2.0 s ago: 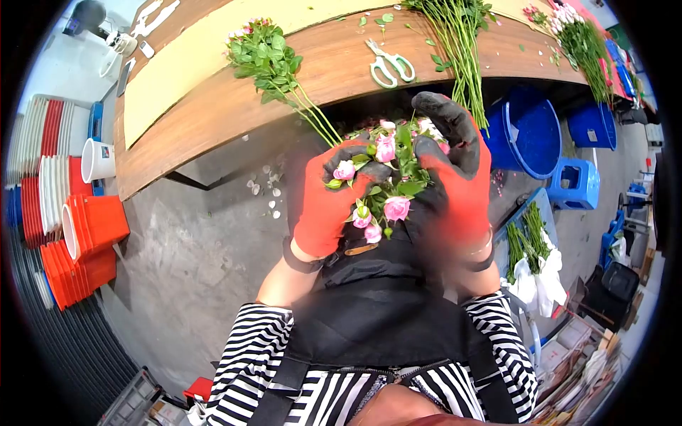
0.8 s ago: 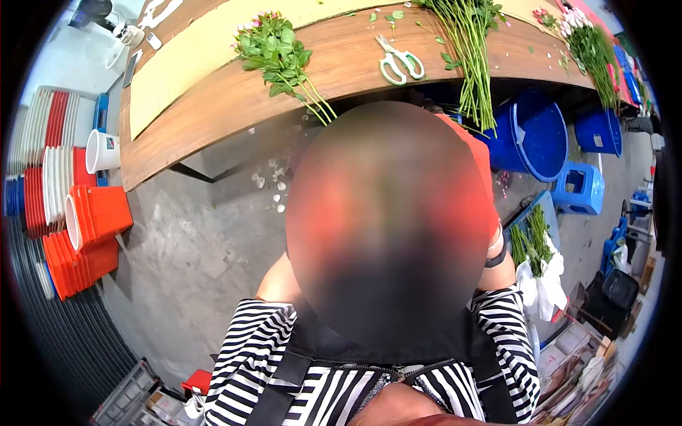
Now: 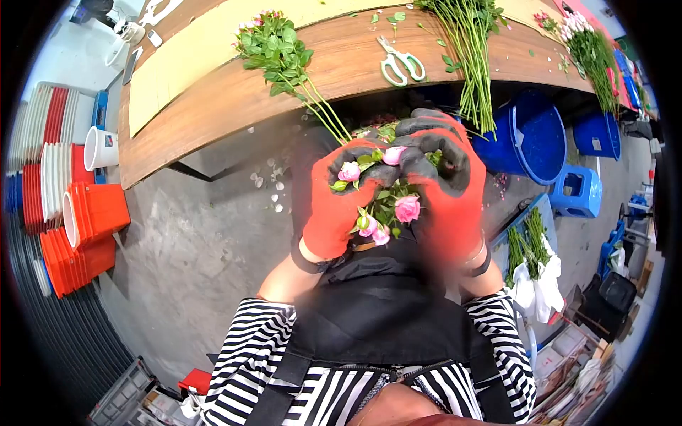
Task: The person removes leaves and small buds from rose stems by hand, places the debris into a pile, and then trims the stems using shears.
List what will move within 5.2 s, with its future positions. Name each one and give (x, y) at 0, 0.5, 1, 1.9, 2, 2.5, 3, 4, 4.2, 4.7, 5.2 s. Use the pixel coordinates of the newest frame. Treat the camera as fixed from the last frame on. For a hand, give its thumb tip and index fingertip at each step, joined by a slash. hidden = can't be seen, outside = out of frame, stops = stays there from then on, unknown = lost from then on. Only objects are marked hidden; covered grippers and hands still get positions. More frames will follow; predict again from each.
pale pink spray rose stem: (382, 192) (378, 183) (382, 186) (381, 179) (381, 181) (380, 191) (391, 211) (384, 195) (384, 195) (375, 183) (378, 188)
left hand: (383, 180)/(384, 151) (371, 182)/(374, 153) (381, 174)/(379, 143) (387, 197)/(395, 155) (386, 184)/(387, 144) (383, 175)/(370, 147) (396, 202)/(401, 167) (383, 175)/(383, 153) (390, 175)/(392, 156) (381, 171)/(376, 134) (392, 175)/(394, 144)
right hand: (405, 168)/(409, 144) (400, 167)/(416, 138) (417, 157)/(425, 130) (400, 166)/(405, 117) (394, 167)/(403, 119) (415, 148)/(410, 123) (430, 188)/(421, 155) (412, 173)/(408, 138) (408, 165)/(411, 140) (418, 172)/(427, 132) (406, 169)/(415, 129)

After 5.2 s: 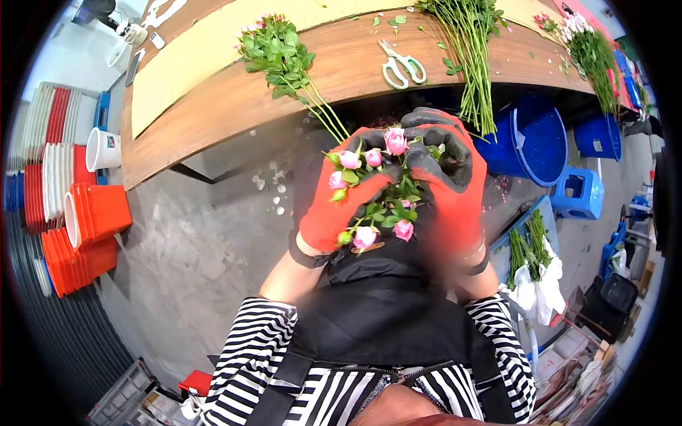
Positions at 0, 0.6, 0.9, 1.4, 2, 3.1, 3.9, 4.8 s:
pale pink spray rose stem: (378, 190) (384, 189) (385, 192) (384, 191) (384, 198) (383, 200) (355, 161) (382, 174)
left hand: (392, 177)/(395, 146) (383, 172)/(381, 141) (384, 178)/(384, 150) (372, 176)/(356, 163) (385, 187)/(392, 163) (378, 180)/(380, 153) (353, 150)/(361, 123) (392, 178)/(390, 149)
right hand: (406, 171)/(415, 131) (402, 172)/(414, 136) (418, 171)/(414, 140) (422, 167)/(417, 129) (425, 155)/(422, 126) (400, 182)/(415, 147) (386, 206)/(393, 162) (414, 169)/(412, 130)

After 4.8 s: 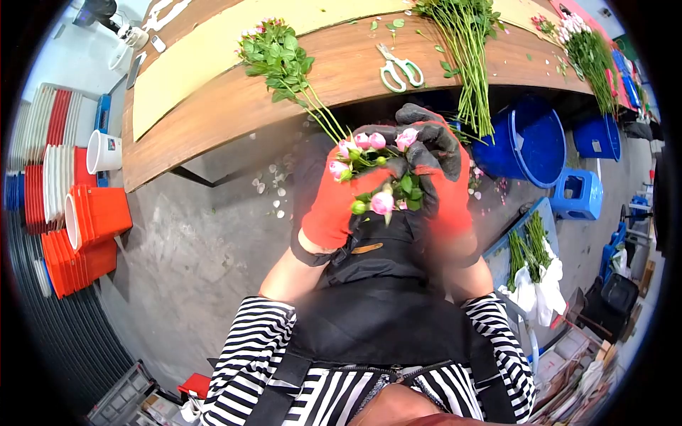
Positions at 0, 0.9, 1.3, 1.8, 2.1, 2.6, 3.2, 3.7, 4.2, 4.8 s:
pale pink spray rose stem: (378, 175) (380, 183) (381, 191) (385, 191) (399, 218) (368, 186) (325, 148) (325, 78) (293, 84) (290, 94)
shears with pale green handles: (396, 68) (396, 68) (396, 68) (396, 68) (396, 68) (396, 68) (396, 68) (396, 68) (393, 63) (409, 83)
left hand: (388, 179)/(386, 150) (389, 174)/(385, 151) (391, 184)/(382, 156) (387, 179)/(390, 155) (402, 205)/(408, 176) (377, 175)/(380, 155) (311, 135)/(317, 114) (341, 109)/(333, 89) (321, 112)/(313, 93) (320, 122)/(298, 107)
right hand: (409, 169)/(407, 131) (417, 155)/(429, 118) (403, 179)/(411, 147) (422, 162)/(419, 129) (430, 178)/(433, 144) (400, 177)/(401, 146) (385, 179)/(382, 124) (368, 140)/(367, 120) (394, 75)/(412, 68) (412, 109)/(409, 84)

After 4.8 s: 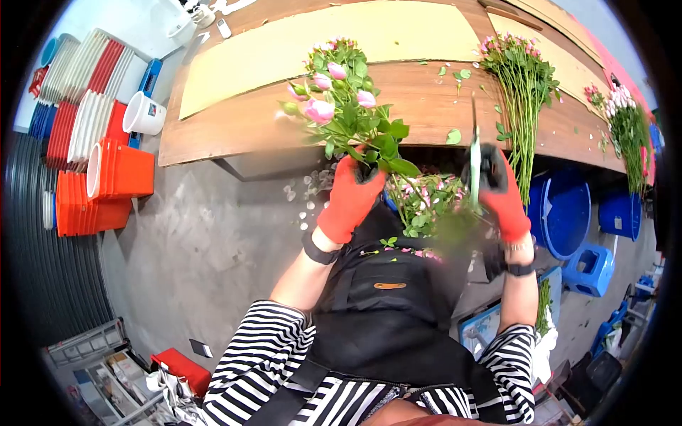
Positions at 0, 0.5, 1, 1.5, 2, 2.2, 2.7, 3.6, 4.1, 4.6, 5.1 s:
pale pink spray rose stem: (360, 133) (391, 153) (393, 155) (392, 155) (390, 144) (396, 141) (414, 142) stops
shears with pale green handles: (474, 154) (474, 186) (468, 193) (466, 195) (479, 189) (468, 195) (481, 175) (486, 179) (482, 172) (440, 208) (446, 206)
left hand: (384, 170)/(365, 147) (392, 194)/(384, 162) (399, 205)/(390, 171) (398, 207)/(392, 173) (396, 193)/(386, 166) (406, 191)/(391, 166) (413, 193)/(401, 168) (412, 192)/(400, 168) (415, 195)/(405, 175) stops
right hand: (471, 180)/(473, 155) (500, 208)/(500, 172) (491, 220)/(495, 179) (487, 226)/(492, 189) (477, 231)/(501, 179) (475, 232)/(500, 184) (488, 219)/(516, 166) (499, 223)/(524, 170) (495, 208)/(511, 169) (442, 251)/(442, 199) (445, 244)/(439, 202)

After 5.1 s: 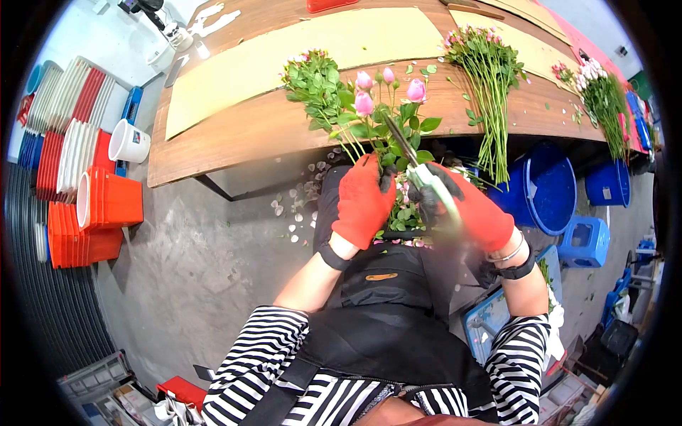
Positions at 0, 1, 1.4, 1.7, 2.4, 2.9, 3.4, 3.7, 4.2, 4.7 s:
pale pink spray rose stem: (384, 126) (387, 129) (379, 136) (383, 140) (369, 135) (370, 134) (354, 138) (356, 141) (362, 146) (359, 114)
shears with pale green handles: (419, 173) (428, 176) (461, 147) (458, 140) (450, 185) (443, 187) (451, 152) (433, 185) (433, 191) (418, 108)
left hand: (393, 178)/(381, 155) (390, 176)/(378, 152) (378, 179)/(373, 162) (383, 185)/(378, 164) (377, 175)/(370, 159) (377, 179)/(373, 162) (364, 178)/(383, 180) (361, 177)/(374, 201) (364, 176)/(383, 200) (367, 156)/(372, 148)
right hand: (424, 208)/(413, 172) (421, 214)/(435, 161) (469, 175)/(493, 134) (475, 175)/(492, 122) (455, 223)/(456, 173) (455, 218)/(446, 178) (462, 189)/(481, 141) (454, 213)/(432, 174) (451, 214)/(429, 181) (417, 117)/(436, 111)

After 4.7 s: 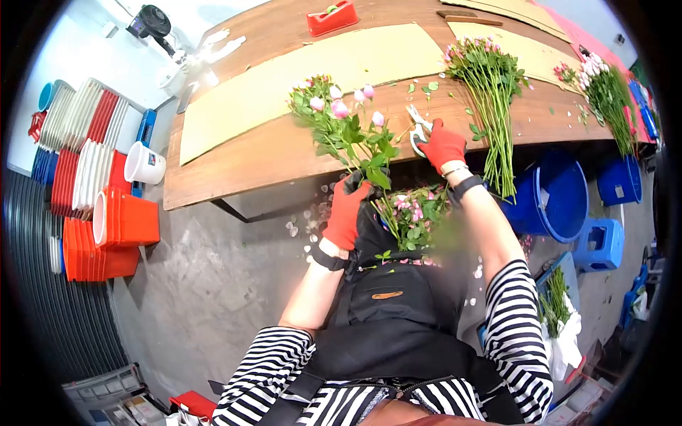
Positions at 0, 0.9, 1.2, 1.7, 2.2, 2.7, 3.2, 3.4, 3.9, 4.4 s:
pale pink spray rose stem: (358, 141) (396, 114) (494, 73) hidden hidden hidden hidden hidden hidden hidden
bright pink spray rose stem: hidden hidden hidden hidden (340, 134) (385, 126) (348, 159) (372, 170) (303, 158) (347, 162)
left hand: (368, 181)/(373, 173) (353, 172)/(355, 161) (348, 189)/(349, 181) (369, 192)/(374, 188) (371, 201)/(376, 195) (348, 189)/(345, 177) (348, 181)/(340, 163) (359, 189)/(351, 175) (301, 176)/(297, 169) (351, 191)/(323, 176)
right hand: (418, 138)/(436, 130) (462, 201)/(463, 183) (507, 138)/(515, 131) (389, 188)/(394, 174) (375, 177)/(367, 180) (429, 208)/(433, 197) (442, 252)/(440, 235) (423, 218)/(417, 180) (421, 228)/(421, 206) (389, 225)/(378, 200)

